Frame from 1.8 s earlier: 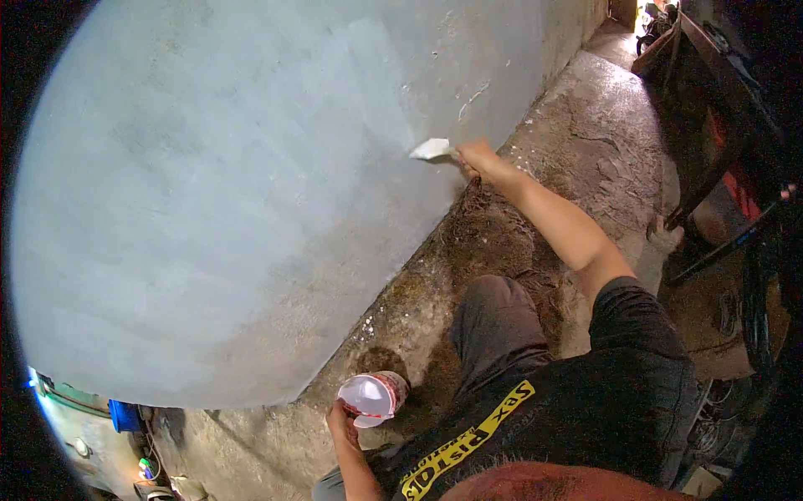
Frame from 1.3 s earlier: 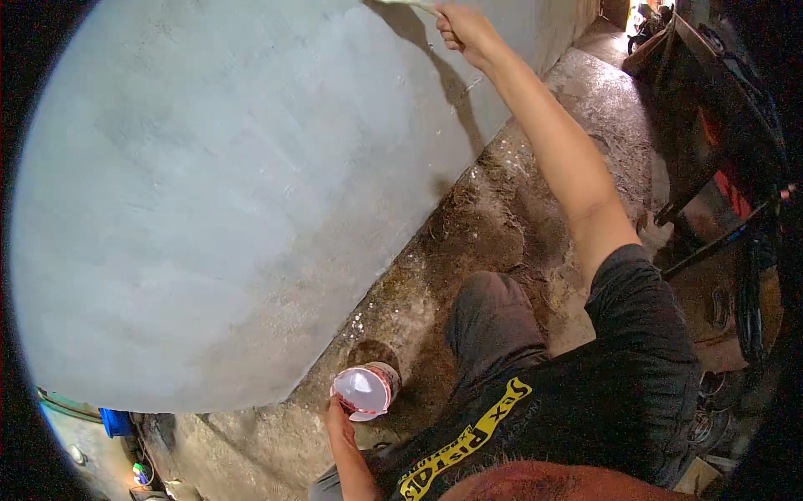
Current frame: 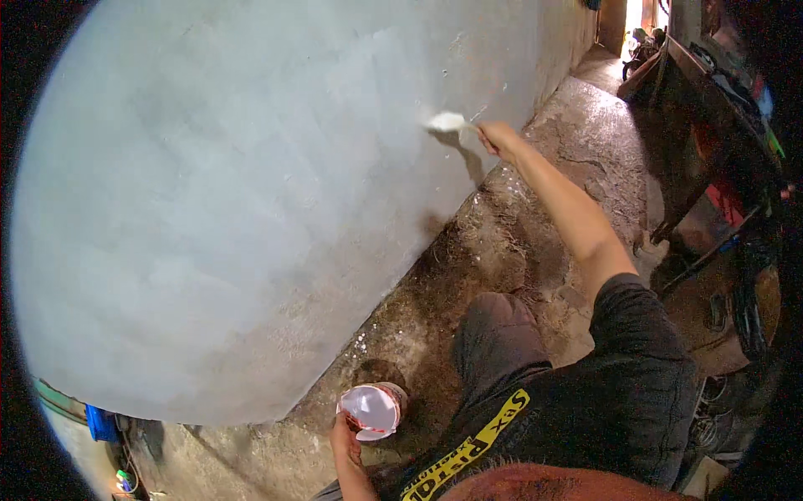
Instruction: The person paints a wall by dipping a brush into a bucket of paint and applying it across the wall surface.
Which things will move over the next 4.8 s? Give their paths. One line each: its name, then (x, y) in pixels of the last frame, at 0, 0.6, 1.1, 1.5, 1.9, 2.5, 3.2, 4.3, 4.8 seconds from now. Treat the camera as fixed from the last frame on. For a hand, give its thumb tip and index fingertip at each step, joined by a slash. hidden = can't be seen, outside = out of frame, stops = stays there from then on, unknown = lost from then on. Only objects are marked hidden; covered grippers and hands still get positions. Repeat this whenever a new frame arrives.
white paintbrush: (450, 121) (415, 140) (528, 205) (447, 282) (444, 197) (439, 88) (273, 300) (416, 75) (442, 8)
small red and white paint bucket: (373, 410) (367, 409) (355, 408) (314, 434) (351, 396) (346, 179) (127, 93) (381, 149) (378, 184)
left hand: (342, 411)/(346, 413) (359, 411)/(361, 419) (343, 423)/(347, 427) (288, 417)/(296, 422) (229, 366)/(273, 368) (200, 96)/(309, 159) (119, 49)/(124, 136) (247, 132)/(318, 151) (244, 183)/(294, 190)
right hand: (476, 121)/(479, 132) (443, 141)/(447, 153) (552, 222)/(549, 236) (510, 277)/(506, 296) (583, 183)/(550, 226) (620, 116)/(564, 113) (267, 329)/(272, 325) (471, 59)/(467, 86) (471, 11)/(470, 22)

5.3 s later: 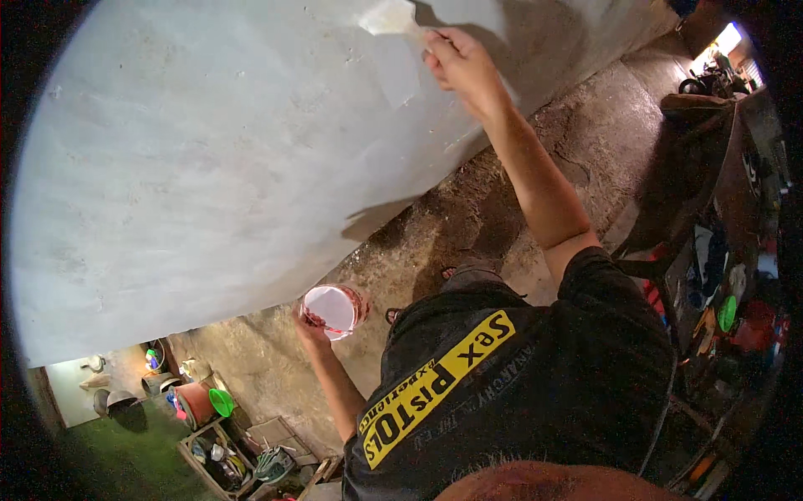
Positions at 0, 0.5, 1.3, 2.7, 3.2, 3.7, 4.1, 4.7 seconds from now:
white paintbrush: (394, 18) (432, 139) (392, 122) (283, 43) (324, 121) (305, 115) (250, 108) (313, 174)
small red and white paint bucket: (334, 311) (345, 300) (347, 298) (346, 321) (341, 343) stops
left hand: (292, 309)/(308, 310) (295, 311)/(311, 312) (303, 301)/(318, 302) (312, 323)/(324, 323) (308, 342)/(320, 345) (307, 349)/(318, 350) stops
right hand: (427, 45)/(420, 50) (442, 146)/(440, 153) (412, 139)/(410, 147) (317, 76)/(316, 91) (335, 125)/(340, 139) (326, 143)/(331, 155) (272, 111)/(279, 133) (322, 175)/(326, 191)

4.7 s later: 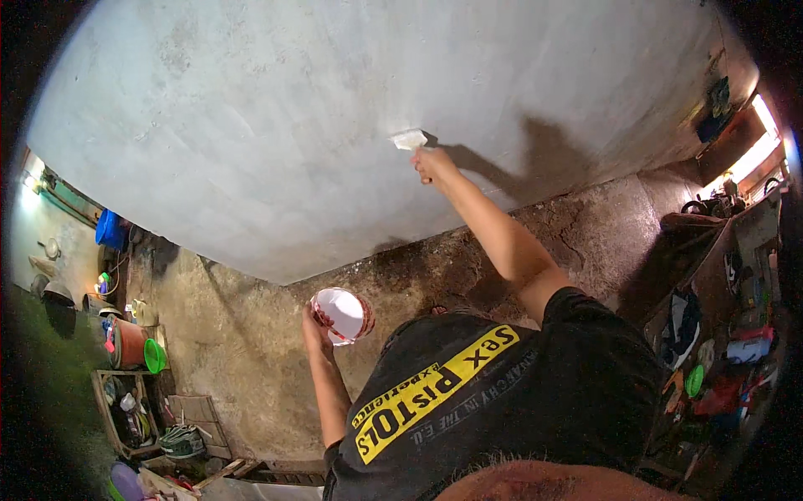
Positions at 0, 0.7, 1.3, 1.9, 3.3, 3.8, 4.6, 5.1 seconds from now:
white paintbrush: (410, 140) (396, 138) (375, 104) (359, 255) (350, 270) (365, 239) (366, 29) (377, 140)
small red and white paint bucket: (341, 316) (343, 312) (344, 308) (337, 309) (352, 300) (352, 266) (318, 328) (307, 350)
left hand: (308, 302)/(318, 309) (309, 296)/(320, 300) (308, 290)/(320, 294) (287, 287)/(320, 287) (316, 249)/(341, 262) (295, 233)/(318, 236) (280, 307)/(304, 306) (274, 334)/(298, 336)
right hand: (417, 144)/(413, 158) (399, 147)/(395, 163) (382, 128)/(381, 146) (389, 257)/(388, 249) (356, 288)/(352, 278) (393, 239)/(393, 249) (396, 69)/(394, 75) (394, 143)/(391, 152)

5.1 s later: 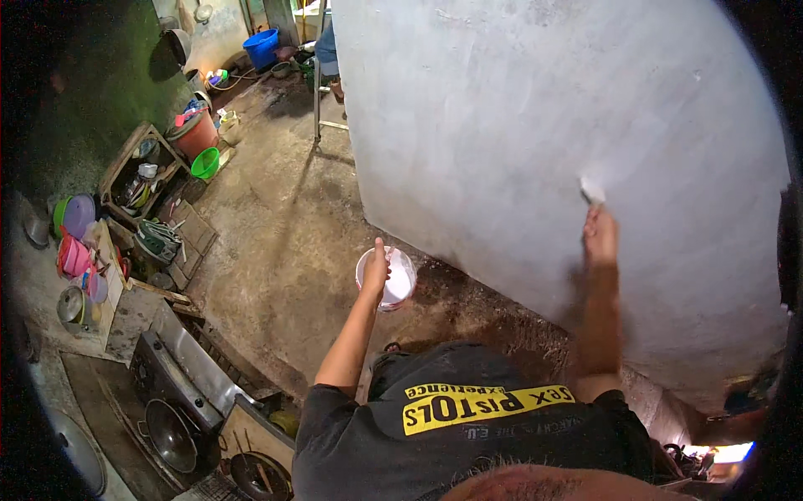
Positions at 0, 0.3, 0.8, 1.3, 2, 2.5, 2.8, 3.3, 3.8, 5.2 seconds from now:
white paintbrush: (592, 192) (649, 139) (595, 177) (602, 169) (572, 193) (607, 123) (544, 211) (591, 159) (572, 156) (587, 228)
small red and white paint bucket: (388, 277) (377, 285) (353, 300) (336, 298) (352, 294) (354, 296) (360, 293) (364, 272) (335, 266) (356, 270)
left hand: (378, 240)/(389, 261) (367, 251)/(378, 267) (341, 268)/(356, 284) (329, 272)/(341, 286) (327, 265)/(342, 277) (333, 260)/(344, 277) (325, 257)/(338, 272) (332, 236)/(344, 251) (316, 234)/(324, 247) (330, 233)/(340, 247)
right hand: (600, 204)/(593, 207) (643, 172)/(631, 171) (607, 188)/(600, 192) (602, 192)/(591, 194) (575, 206)/(567, 207) (600, 159)/(587, 158) (541, 221)/(530, 226) (582, 186)/(565, 189) (572, 168)/(556, 177) (586, 233)/(575, 237)

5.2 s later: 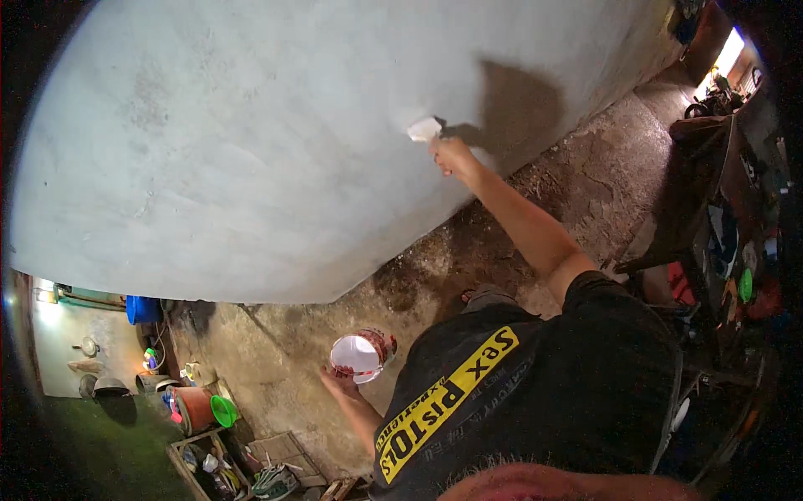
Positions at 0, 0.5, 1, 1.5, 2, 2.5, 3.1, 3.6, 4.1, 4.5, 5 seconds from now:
white paintbrush: (427, 130) outside (423, 35) (321, 121) (324, 125) (341, 157) (341, 165) (423, 225) (479, 236) (480, 216) (466, 280)
small red and white paint bucket: (361, 356) (366, 350) (367, 352) (366, 361) (364, 372) (364, 366) (364, 367) (368, 330) (382, 312) (388, 301) (452, 288)
left hand: (318, 365)/(335, 359) (324, 355)/(341, 351) (326, 359)/(339, 355) (325, 372)/(340, 365) (328, 376)/(339, 367) (329, 378)/(339, 370) (327, 370)/(340, 364) (342, 340)/(345, 342) (345, 328)/(348, 326) (342, 304)/(364, 297) (389, 258)/(403, 261)
right hand: (431, 135)/(429, 149) (421, 13)/(410, 31) (438, 51)/(432, 66) (343, 149)/(341, 160) (331, 135)/(329, 139) (353, 175)/(355, 190) (366, 179)/(366, 191) (440, 232)/(445, 237) (487, 247)/(491, 251) (506, 220)/(506, 217) (493, 272)/(485, 267)

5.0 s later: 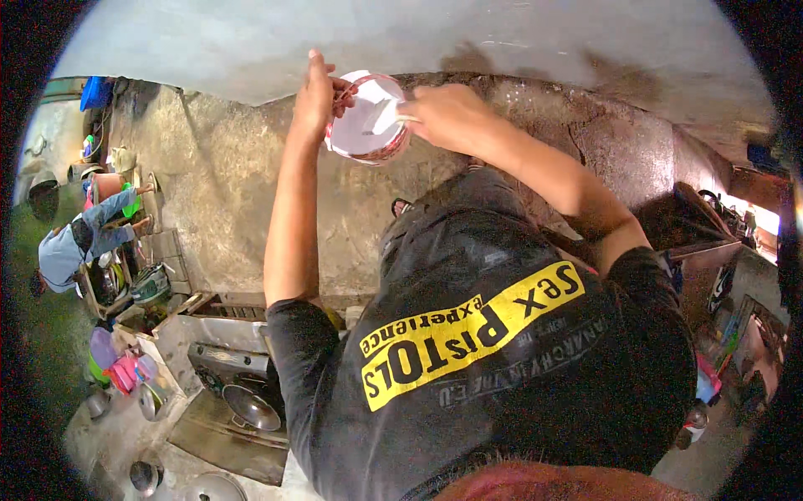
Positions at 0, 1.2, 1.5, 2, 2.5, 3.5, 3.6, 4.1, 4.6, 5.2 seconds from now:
white paintbrush: (386, 116) (556, 48) (565, 17) outside (534, 14) outside outside (578, 15) outside outside
small red and white paint bucket: (368, 118) (551, 46) (516, 36) (421, 79) (383, 118) (420, 99) (421, 101) (425, 98) (449, 93) (465, 87)
left hand: (316, 54)/(335, 69) outside/(527, 8) outside/(497, 8) (381, 44)/(394, 59) (330, 89)/(334, 103) (370, 66)/(372, 84) (377, 67)/(376, 84) (380, 64)/(375, 82) (408, 50)/(408, 66) (427, 45)/(425, 58)
right hand: (420, 124)/(415, 116) (571, 67)/(564, 65) (579, 46)/(574, 34) outside (535, 28)/(537, 18) (575, 2)/outside outside (578, 27)/(581, 18) (611, 18)/(617, 9) (672, 17)/(659, 16)

